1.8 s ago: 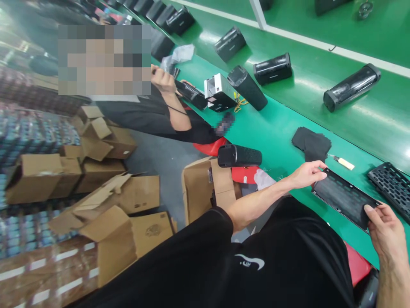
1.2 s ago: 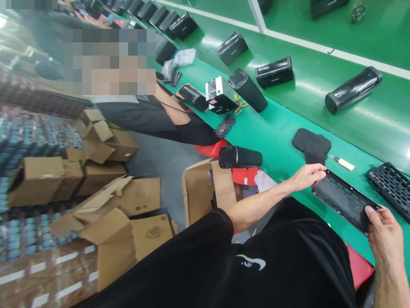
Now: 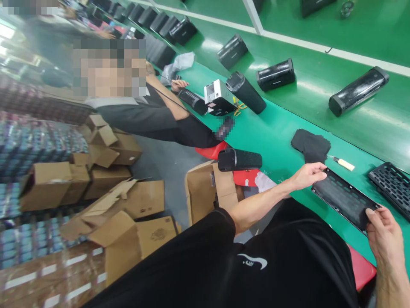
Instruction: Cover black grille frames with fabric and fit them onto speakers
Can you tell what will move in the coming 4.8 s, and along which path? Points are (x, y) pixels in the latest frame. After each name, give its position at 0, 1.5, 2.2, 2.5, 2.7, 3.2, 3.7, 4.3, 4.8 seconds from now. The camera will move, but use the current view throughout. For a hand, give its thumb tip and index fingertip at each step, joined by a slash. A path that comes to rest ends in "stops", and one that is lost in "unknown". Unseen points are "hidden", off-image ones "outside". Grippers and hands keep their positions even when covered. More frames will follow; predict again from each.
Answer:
black perforated grille frame: (345, 199) (346, 197) (345, 194) (346, 192) stops
black fabric piece: (345, 199) (346, 197) (345, 194) (346, 192) stops
left hand: (329, 177)/(326, 175) (323, 184)/(331, 166) (322, 181)/(330, 164) (323, 179)/(330, 164) (324, 176)/(330, 163) (325, 175)/(330, 163) (324, 177)/(331, 164) (324, 177)/(330, 165) (320, 178)/(330, 164)

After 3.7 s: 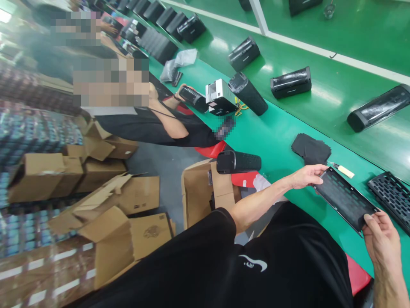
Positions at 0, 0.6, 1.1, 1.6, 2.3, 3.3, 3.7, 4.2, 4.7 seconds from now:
black perforated grille frame: (345, 199) (345, 201) (345, 200) (344, 200) (349, 181) (315, 151) (337, 163) (347, 177) (351, 191)
black fabric piece: (345, 199) (345, 201) (345, 200) (344, 200) (349, 181) (315, 151) (337, 163) (347, 177) hidden
black speaker: (380, 108) (380, 108) (380, 108) (380, 108) (380, 108) outside outside (382, 161) (347, 205)
left hand: (325, 185)/(332, 172) (324, 185)/(331, 172) (321, 185)/(331, 171) (317, 185)/(330, 171) (316, 168)/(339, 163) (297, 144)/(329, 145) (314, 148)/(361, 158) (337, 171)/(367, 174) (350, 180)/(380, 168)
right hand: (364, 214)/(373, 216) (365, 217)/(372, 218) (364, 216)/(373, 216) (362, 217)/(370, 213) (363, 201)/(367, 201) outside unknown

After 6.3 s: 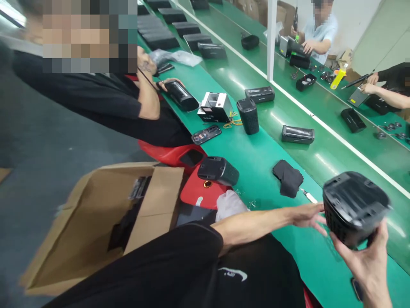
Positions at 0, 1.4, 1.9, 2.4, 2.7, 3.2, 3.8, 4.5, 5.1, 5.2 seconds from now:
black perforated grille frame: (343, 229) (325, 225) (375, 198) hidden hidden hidden hidden hidden hidden hidden
black speaker: (356, 210) (334, 215) (374, 194) (363, 192) hidden hidden hidden hidden hidden hidden
black perforated grille frame: (342, 220) (342, 220) (342, 220) (324, 222) (291, 230) (296, 227) (296, 227) (292, 227) (295, 233) (295, 232)
black fabric piece: hidden hidden hidden hidden (288, 187) (293, 183) (323, 202) (309, 223) (296, 234) (295, 233)
left hand: (326, 200)/(337, 208) (319, 187)/(315, 182) (327, 210)/(324, 204) (316, 207)/(314, 209) (288, 217)/(288, 214) (292, 181)/(288, 187) (288, 176)/(283, 180) (314, 213)/(310, 214) (292, 221)/(290, 222) (289, 220)/(287, 220)
right hand: (335, 234)/(365, 205) (343, 235)/(349, 225) (376, 207)/(378, 214) (357, 259)/(358, 254) (292, 190)/(293, 198) (295, 182)/(295, 187) (328, 206)/(328, 212) (318, 222)/(310, 222) (308, 236)/(305, 236) (307, 235)/(306, 237)

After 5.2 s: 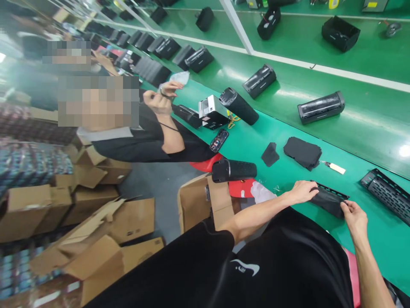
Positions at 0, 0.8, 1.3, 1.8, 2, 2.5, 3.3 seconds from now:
black perforated grille frame: (329, 200) (330, 203) (340, 205) (342, 206) (343, 205) (345, 205) (348, 204)
black fabric piece: (329, 202) (329, 204) (340, 205) (341, 206) (343, 205) (345, 204) (347, 203)
left hand: (317, 191)/(317, 191) (322, 188)/(315, 186) (325, 192)/(324, 181) (327, 186)/(326, 182) (327, 190)/(328, 181) (326, 194)/(331, 179) (323, 195)/(332, 174)
right hand: (342, 202)/(342, 203) (347, 199)/(353, 200) (362, 209)/(370, 212) (363, 211)/(371, 214) (365, 210)/(373, 215) (368, 213)/(377, 216) (373, 213)/(380, 216)

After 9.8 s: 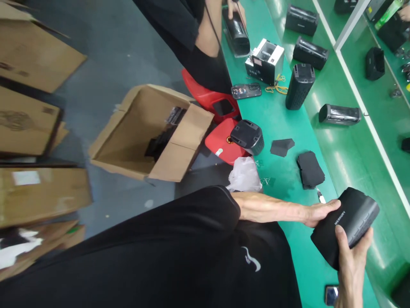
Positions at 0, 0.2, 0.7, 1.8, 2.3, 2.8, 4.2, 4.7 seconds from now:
black perforated grille frame: (324, 233) (328, 230) hidden (333, 249) (314, 251) (292, 244) hidden (398, 240)
black speaker: (346, 226) (346, 230) (359, 224) (353, 241) (328, 245) (300, 244) hidden (394, 237)
black fabric piece: (282, 147) (282, 147) (282, 147) (282, 147) (282, 147) (282, 147) (279, 149) (288, 166)
left hand: (342, 203)/(342, 213) (345, 211)/(347, 213) (358, 212)/(356, 195) (333, 218)/(341, 207) (320, 231)/(335, 203) (313, 221)/(305, 206) (274, 153)/(273, 154) (284, 161)/(282, 165)
right hand: (337, 226)/(367, 226) (345, 232)/(364, 222) (342, 248)/(385, 267) (327, 249)/(365, 244) (328, 277)/(357, 267) (316, 262)/(315, 254) (331, 205)/(332, 202) unknown

